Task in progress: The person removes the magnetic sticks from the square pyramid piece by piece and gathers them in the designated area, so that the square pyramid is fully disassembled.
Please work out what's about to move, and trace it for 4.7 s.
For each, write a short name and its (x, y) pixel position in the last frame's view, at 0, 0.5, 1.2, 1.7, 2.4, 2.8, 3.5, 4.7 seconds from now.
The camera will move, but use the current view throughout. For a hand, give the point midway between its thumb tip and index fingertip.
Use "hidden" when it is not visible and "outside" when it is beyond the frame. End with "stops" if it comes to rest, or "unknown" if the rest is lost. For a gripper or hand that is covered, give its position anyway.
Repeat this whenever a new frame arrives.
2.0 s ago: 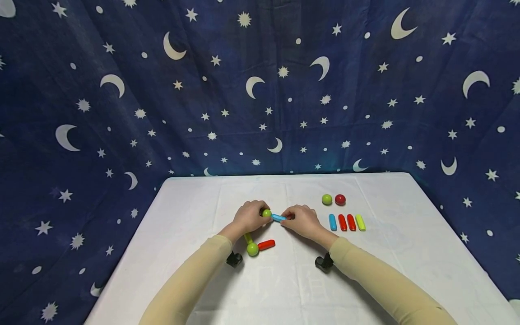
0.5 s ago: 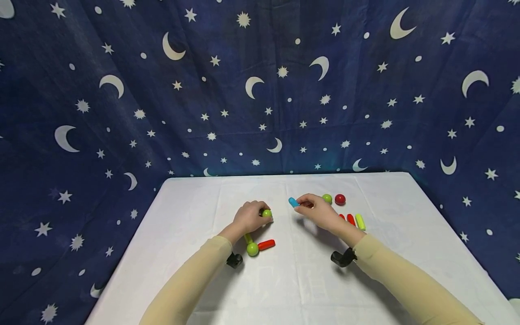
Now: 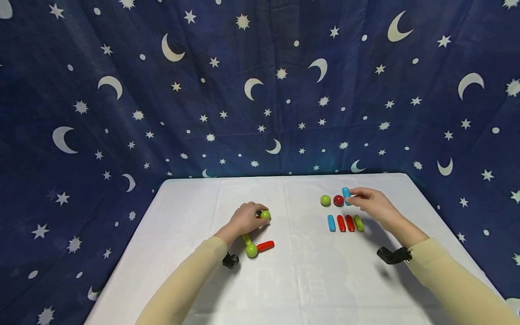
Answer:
light blue magnetic stick: (347, 195) (369, 215) (368, 221) stops
green magnetic ball: (266, 215) (265, 215) (265, 215) (265, 215) (280, 222) (286, 225) stops
red magnetic stick: hidden (258, 217) (258, 217) (259, 217) (272, 219) stops
yellow-green magnetic stick: (246, 238) (246, 238) (246, 238) (246, 239) hidden hidden hidden (256, 233)
left hand: (270, 217) (270, 216) (270, 217) (268, 216) (282, 224) (286, 226) (279, 226) (277, 225)
right hand: (348, 196) (374, 215) (373, 221) (373, 220) (340, 204) (298, 218) (287, 226) (287, 228)

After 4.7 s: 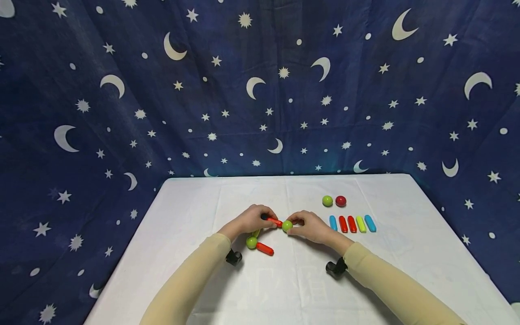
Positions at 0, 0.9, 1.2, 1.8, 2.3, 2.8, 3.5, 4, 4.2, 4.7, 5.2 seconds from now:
green magnetic ball: (288, 226) (288, 227) (290, 226) (300, 218) (338, 194) (357, 196) (355, 201) stops
right hand: (288, 228) (290, 229) (291, 229) (302, 220) (340, 197) (362, 197) (359, 201) (359, 201) (359, 201) (359, 201) (363, 194)

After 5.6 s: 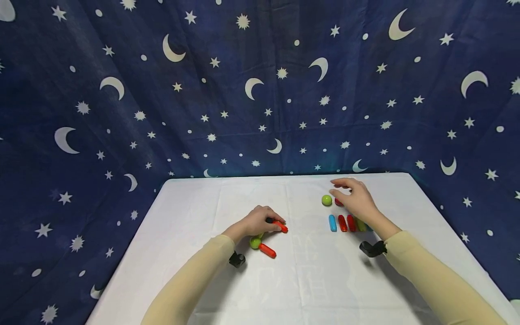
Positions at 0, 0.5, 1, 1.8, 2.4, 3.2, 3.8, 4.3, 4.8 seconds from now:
red magnetic stick: (281, 227) (280, 227) (279, 226) (280, 225) (293, 216) (375, 205) (379, 220) stops
left hand: (284, 227) (273, 222) stops
right hand: (334, 186) (289, 222) (281, 228) (283, 227) (296, 218) (377, 203) (382, 217) stops

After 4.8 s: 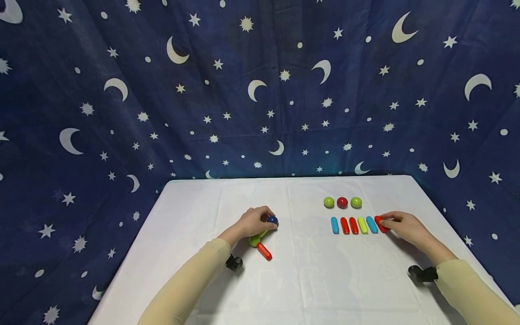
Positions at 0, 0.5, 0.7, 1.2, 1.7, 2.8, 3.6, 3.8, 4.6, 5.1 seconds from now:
dark blue magnetic ball: (272, 220) (273, 221) (275, 222) (287, 230) (286, 230) (287, 230) (288, 232) (288, 232) (291, 229) (342, 197)
yellow-green magnetic stick: (262, 233) (262, 233) (266, 231) (277, 227) (273, 228) stops
green magnetic ball: (254, 241) (254, 240) (254, 239) hidden hidden (261, 224) stops
red magnetic stick: (265, 252) (263, 251) (261, 250) (257, 245) stops
left hand: (277, 224) (278, 224) (280, 224) (288, 230) (277, 231) (277, 232) (277, 233) (277, 232) (274, 232) (272, 233)
right hand: (386, 221) (388, 209) (376, 202) (311, 214) (290, 229) (288, 232) (288, 234) (289, 233) (291, 230) (343, 198)

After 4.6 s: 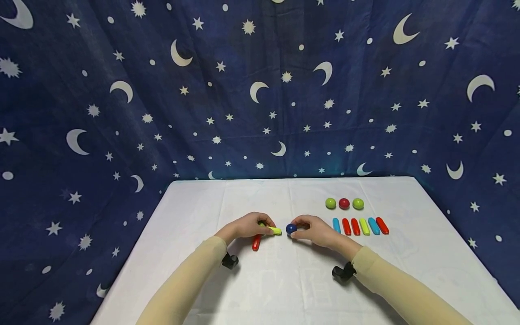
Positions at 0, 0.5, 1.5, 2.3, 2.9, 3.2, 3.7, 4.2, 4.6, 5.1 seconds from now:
dark blue magnetic ball: (292, 229) (343, 197) (373, 204) stops
yellow-green magnetic stick: (274, 230) (273, 231) (273, 231) (274, 231) (273, 231) (274, 232) (289, 236) stops
green magnetic ball: (262, 225) (261, 226) (261, 226) (261, 227) (260, 227) (262, 227) (278, 227) stops
red magnetic stick: (256, 243) (256, 242) (255, 243) (256, 243) (256, 243) (255, 243) (268, 242) stops
left hand: (276, 233) (273, 234) (271, 233) (271, 234) (272, 234) (273, 234) (289, 233) (281, 229) stops
right hand: (292, 230) (345, 198) (378, 206) (378, 206) (379, 206) (383, 200) (340, 193) (289, 236) stops

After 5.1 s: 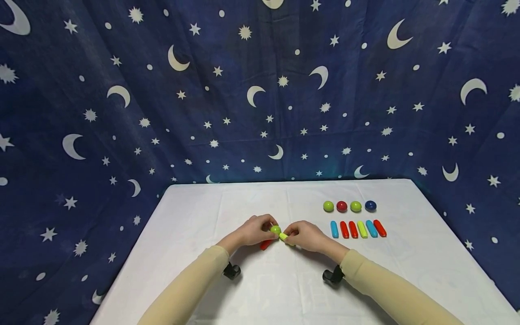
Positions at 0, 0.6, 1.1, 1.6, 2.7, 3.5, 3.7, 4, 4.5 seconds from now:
yellow-green magnetic stick: (284, 237) (305, 219) (361, 198) (388, 211) (389, 226) stops
red magnetic stick: (266, 244) (265, 244) (265, 244) (265, 244) (265, 244) (268, 240) (273, 231) (273, 232) (273, 237)
right hand: (286, 241) (308, 218) (364, 194) (392, 209) (393, 223) (369, 205) (336, 211) (296, 231) (284, 237)

